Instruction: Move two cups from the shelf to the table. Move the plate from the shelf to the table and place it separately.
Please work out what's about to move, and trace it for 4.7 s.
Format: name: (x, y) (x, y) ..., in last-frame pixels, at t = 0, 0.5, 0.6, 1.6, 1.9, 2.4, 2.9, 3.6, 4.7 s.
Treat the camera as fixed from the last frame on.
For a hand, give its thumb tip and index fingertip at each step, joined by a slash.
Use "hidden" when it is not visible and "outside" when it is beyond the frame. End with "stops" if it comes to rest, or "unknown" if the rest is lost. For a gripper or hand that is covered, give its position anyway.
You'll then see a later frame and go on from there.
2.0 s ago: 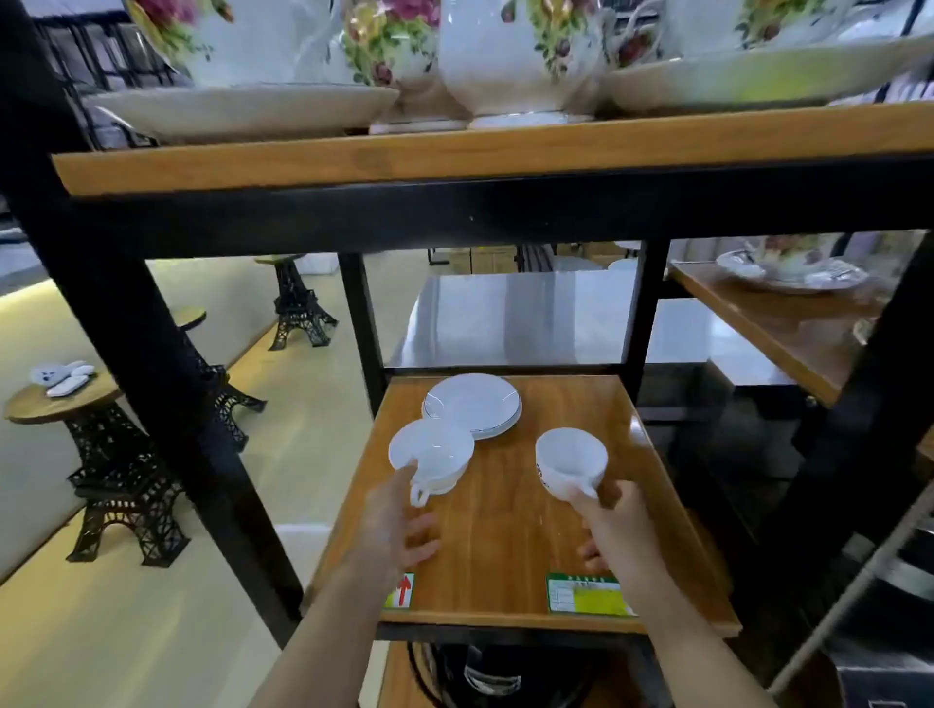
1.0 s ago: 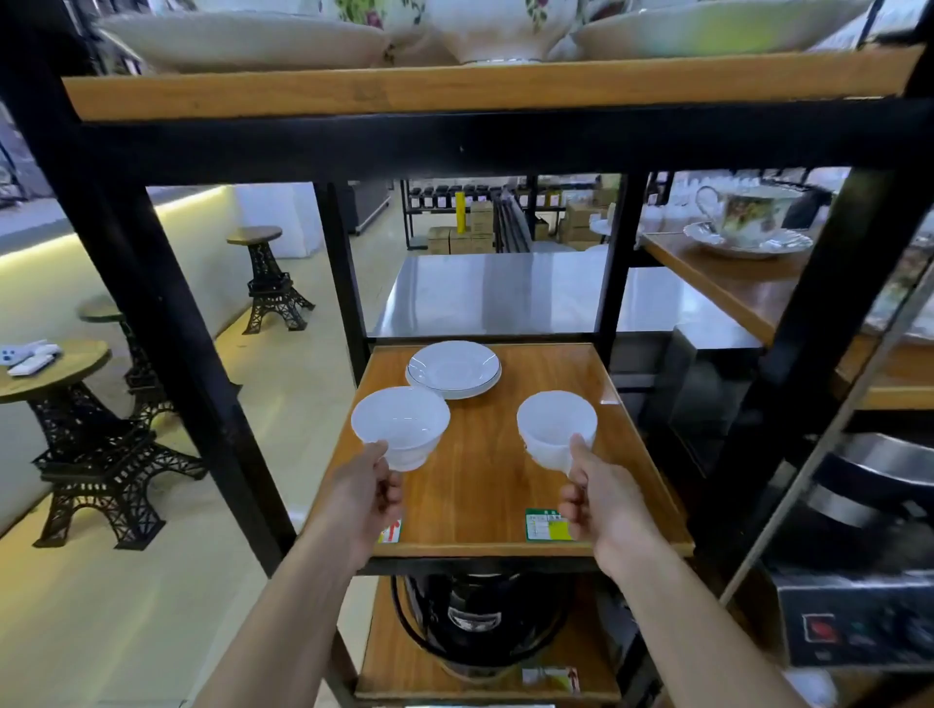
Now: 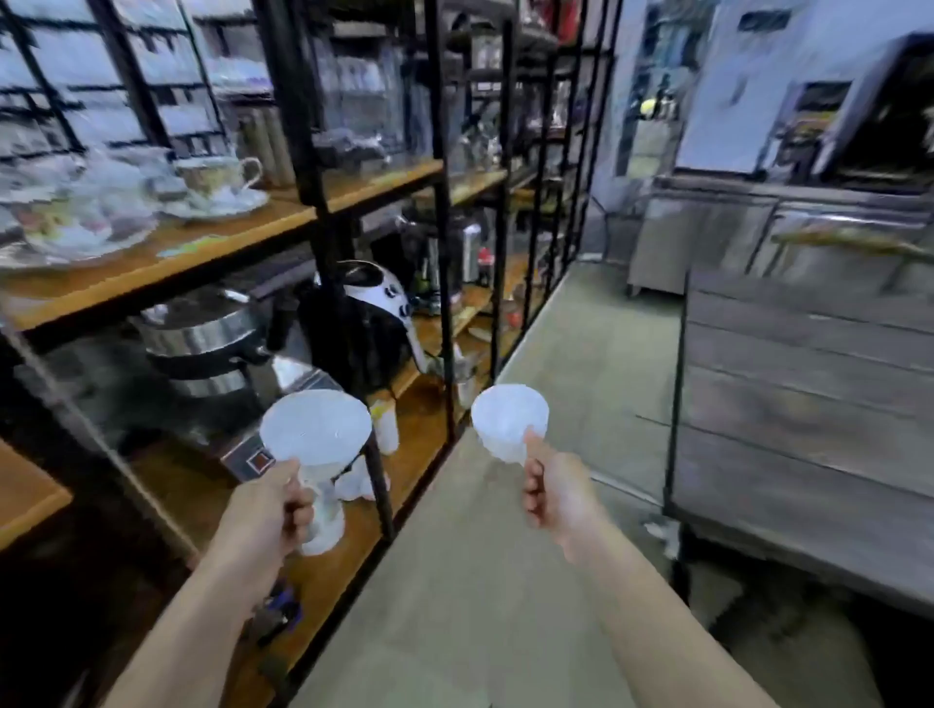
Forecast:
wide white cup: (315, 434) (672, 390) (703, 390) (818, 399) (817, 402) stops
small white cup: (509, 420) (835, 425) (861, 431) outside outside outside stops
left hand: (297, 461)/(305, 478) (659, 404)/(655, 421) (688, 403)/(686, 416) (814, 410)/(833, 422) (823, 421)/(846, 445) (817, 400)/(810, 416) (822, 391)/(755, 364) (301, 627)/(188, 586) outside
right hand: (525, 430)/(537, 472) (849, 437)/(859, 466) (876, 443)/(886, 470) outside outside outside (889, 409)/(896, 372) (374, 540)/(363, 432) outside

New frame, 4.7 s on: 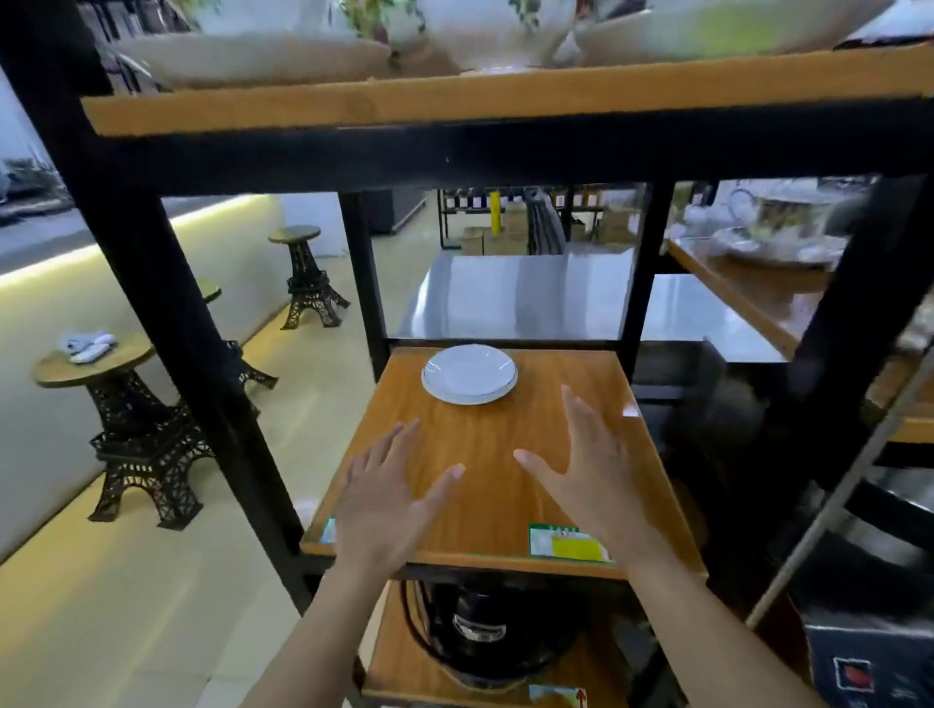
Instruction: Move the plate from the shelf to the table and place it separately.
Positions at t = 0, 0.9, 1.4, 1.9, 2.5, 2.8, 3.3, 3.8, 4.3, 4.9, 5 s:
white saucer with dark rim: (468, 371) (468, 371) (468, 371) (474, 395) (480, 416) (500, 478) outside hidden hidden hidden hidden
plain white saucer: (470, 381) (470, 381) (470, 381) (472, 400) (480, 426) (500, 493) outside hidden hidden hidden hidden
left hand: (463, 461)/(419, 413) (396, 351)/(409, 381) (406, 351)/(410, 385) (448, 394)/(430, 403) (460, 415)/(445, 407) (474, 467)/(459, 450) outside unknown
right hand: (514, 447)/(565, 378) (497, 334)/(525, 365) (505, 364)/(520, 383) (504, 395)/(509, 394) (513, 411)/(524, 405) (544, 469)/(558, 457) outside unknown

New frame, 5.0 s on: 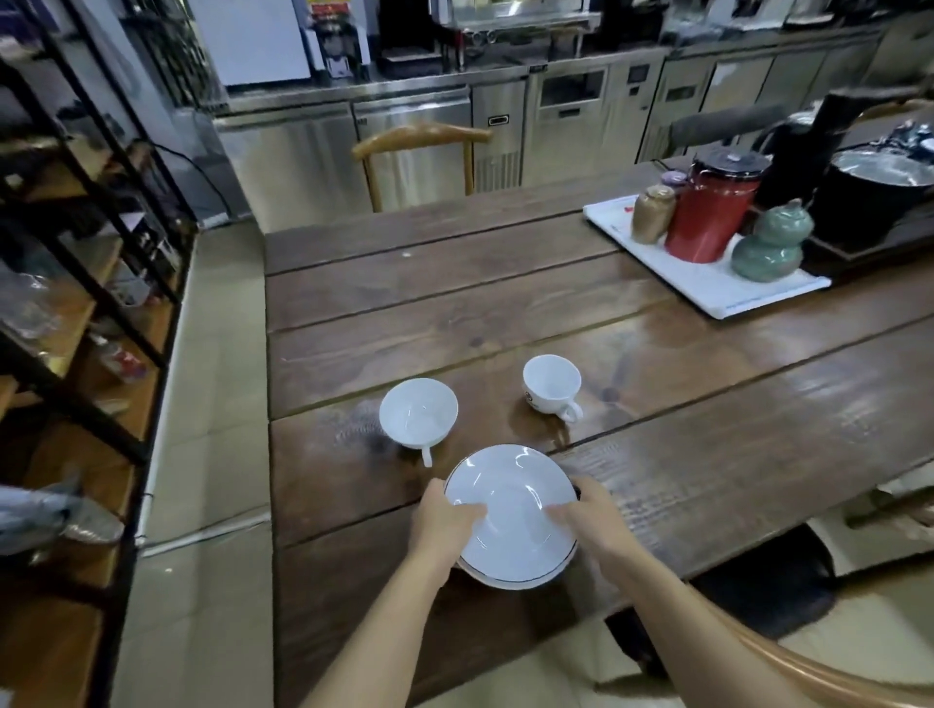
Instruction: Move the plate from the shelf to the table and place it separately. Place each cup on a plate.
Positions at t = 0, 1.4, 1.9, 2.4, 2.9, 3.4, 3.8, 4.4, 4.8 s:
small white cup: (552, 384) (552, 384) (552, 384) (552, 384) (552, 384) (552, 384) (557, 373) (652, 398) (660, 425)
white saucer with dark rim: (511, 512) (510, 490) (616, 436) (661, 442) (656, 447) stops
plain white saucer: (511, 524) (513, 502) stops
left hand: (482, 504)/(467, 496) (459, 490)/(445, 500) (560, 438)/(557, 439) (618, 458)/(639, 447) (566, 431)/(569, 427) (506, 349)/(505, 369) (540, 346)/(552, 355) (634, 358)/(648, 379) (643, 381)/(643, 403)
right hand: (545, 514)/(542, 490) (545, 471)/(558, 466) (640, 424)/(659, 419) (690, 425)/(699, 424) (688, 398)/(708, 405) (583, 331)/(554, 356) (577, 326)/(556, 359) (685, 363)/(664, 382) (693, 383)/(673, 414)

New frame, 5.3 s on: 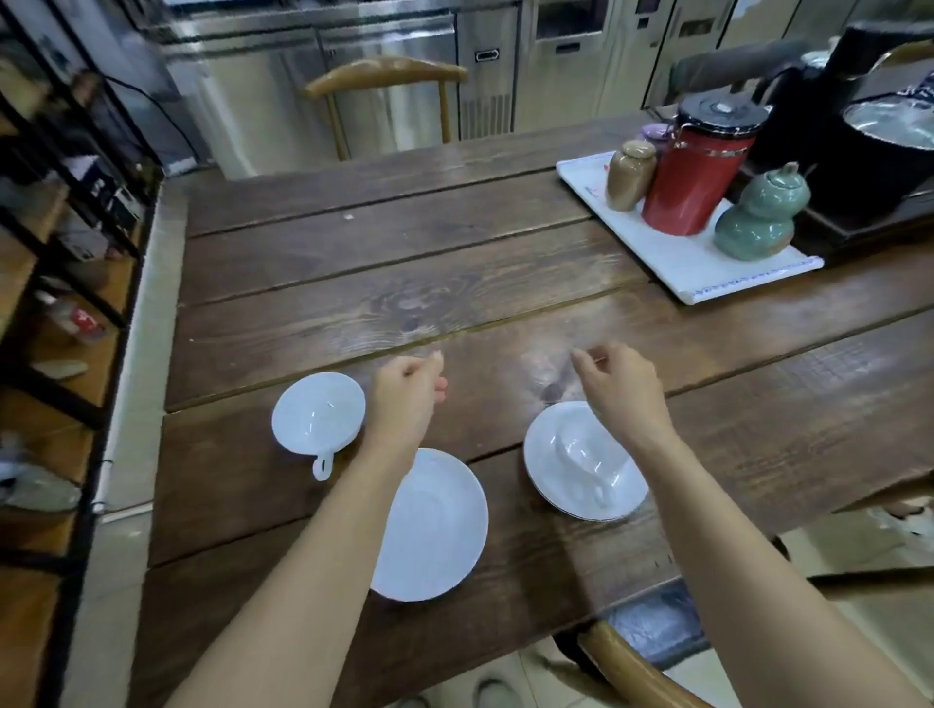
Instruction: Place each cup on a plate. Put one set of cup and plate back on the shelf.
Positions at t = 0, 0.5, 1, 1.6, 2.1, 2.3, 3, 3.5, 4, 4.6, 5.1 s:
wide white cup: (318, 415) (318, 415) (328, 410) (402, 486) (409, 505) (413, 505) (358, 493) outside hidden hidden hidden
plain white saucer: (423, 524) (423, 524) (423, 524) (423, 524) (423, 524) (423, 524) (369, 520) outside hidden hidden hidden
left hand: (436, 353)/(445, 370) (231, 394)/(243, 408) (273, 380)/(307, 395) (357, 440)/(367, 455) (366, 465)/(370, 476) (352, 474)/(317, 480) (328, 493)/(289, 499) outside unknown
right hand: (576, 347)/(577, 371) (355, 367)/(359, 383) (352, 362)/(342, 382) (413, 440)/(421, 451) (428, 454)/(433, 465) (441, 449)/(462, 473) (380, 461)/(417, 441) outside/(63, 567) unknown

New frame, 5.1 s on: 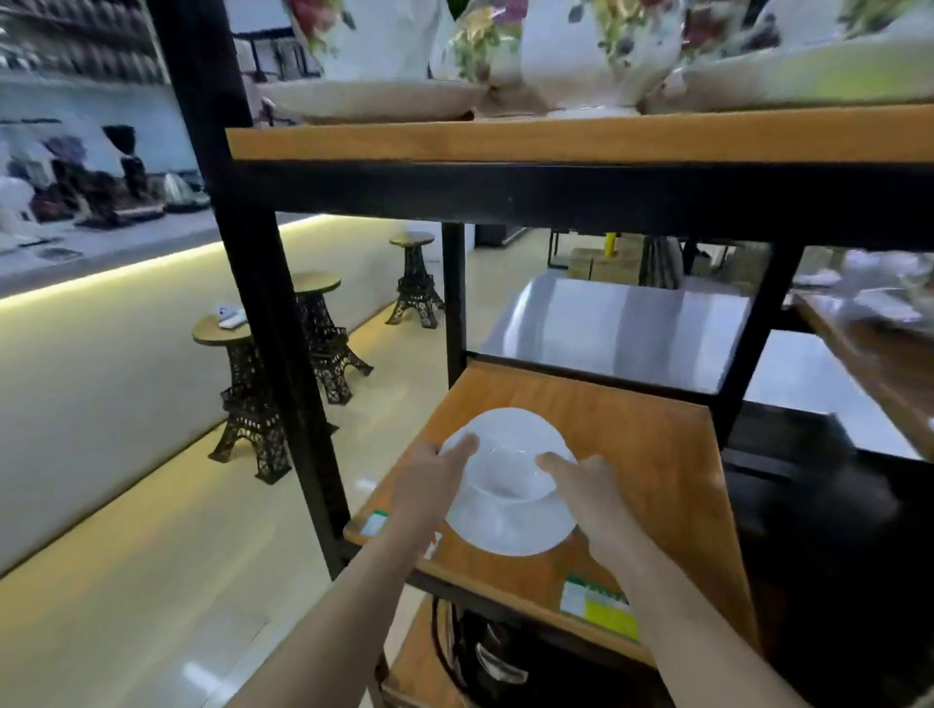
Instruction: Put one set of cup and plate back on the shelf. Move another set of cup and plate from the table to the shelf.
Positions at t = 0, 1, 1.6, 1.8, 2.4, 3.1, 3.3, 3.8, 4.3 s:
wide white cup: (509, 457) (483, 413) stops
plain white saucer: (509, 493) (480, 435) stops
left hand: (472, 430)/(451, 465) (459, 393)/(441, 406) (524, 466)/(517, 403) outside/(655, 588) unknown
right hand: (536, 454)/(546, 470) (501, 398)/(541, 420) (552, 524)/(627, 453) outside/(813, 660) unknown

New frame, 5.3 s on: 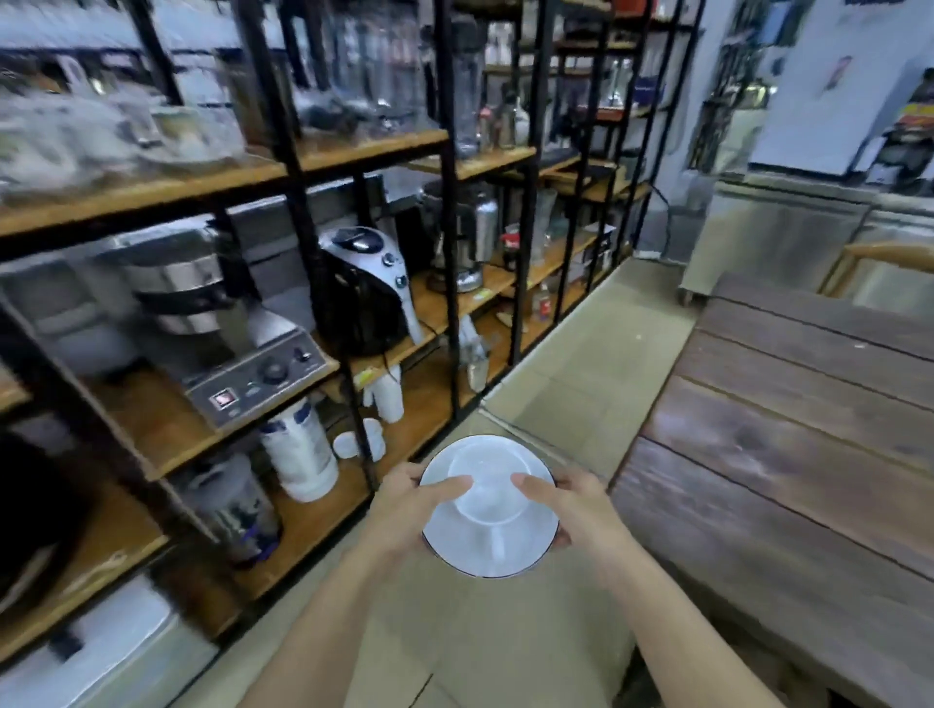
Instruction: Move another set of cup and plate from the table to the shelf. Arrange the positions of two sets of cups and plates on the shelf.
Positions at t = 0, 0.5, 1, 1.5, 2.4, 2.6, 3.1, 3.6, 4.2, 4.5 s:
small white cup: (490, 485) outside outside outside outside outside outside stops
white saucer with dark rim: (489, 509) (4, 577) outside outside outside outside outside stops
left hand: (474, 476)/(459, 477) outside outside outside outside outside outside outside outside outside
right hand: (505, 479)/(512, 489) outside/(27, 519) outside outside outside outside outside outside outside outside

